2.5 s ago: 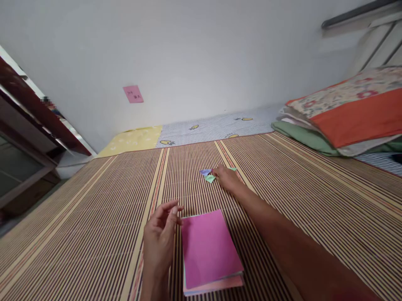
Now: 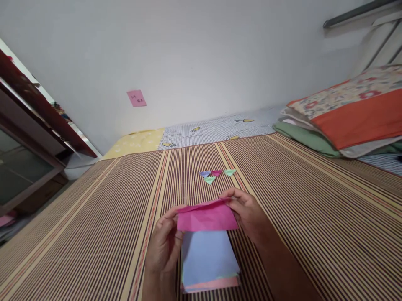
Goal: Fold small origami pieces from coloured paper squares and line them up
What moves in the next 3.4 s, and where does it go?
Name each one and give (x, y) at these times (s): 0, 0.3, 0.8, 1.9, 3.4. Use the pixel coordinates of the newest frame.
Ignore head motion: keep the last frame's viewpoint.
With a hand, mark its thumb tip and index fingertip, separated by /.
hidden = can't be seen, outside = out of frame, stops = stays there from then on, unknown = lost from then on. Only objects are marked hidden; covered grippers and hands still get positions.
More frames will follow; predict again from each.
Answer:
pink paper square: (206, 216) (197, 208) (193, 204) (199, 203) (197, 200)
left hand: (180, 214)/(183, 208) (182, 211)/(178, 212) (185, 209)/(181, 214) (196, 206)/(195, 212) (200, 210)/(203, 212)
right hand: (223, 201)/(223, 200) (213, 219)/(207, 205) (209, 205)/(210, 199) (220, 198)/(219, 186) (213, 203)/(215, 211)

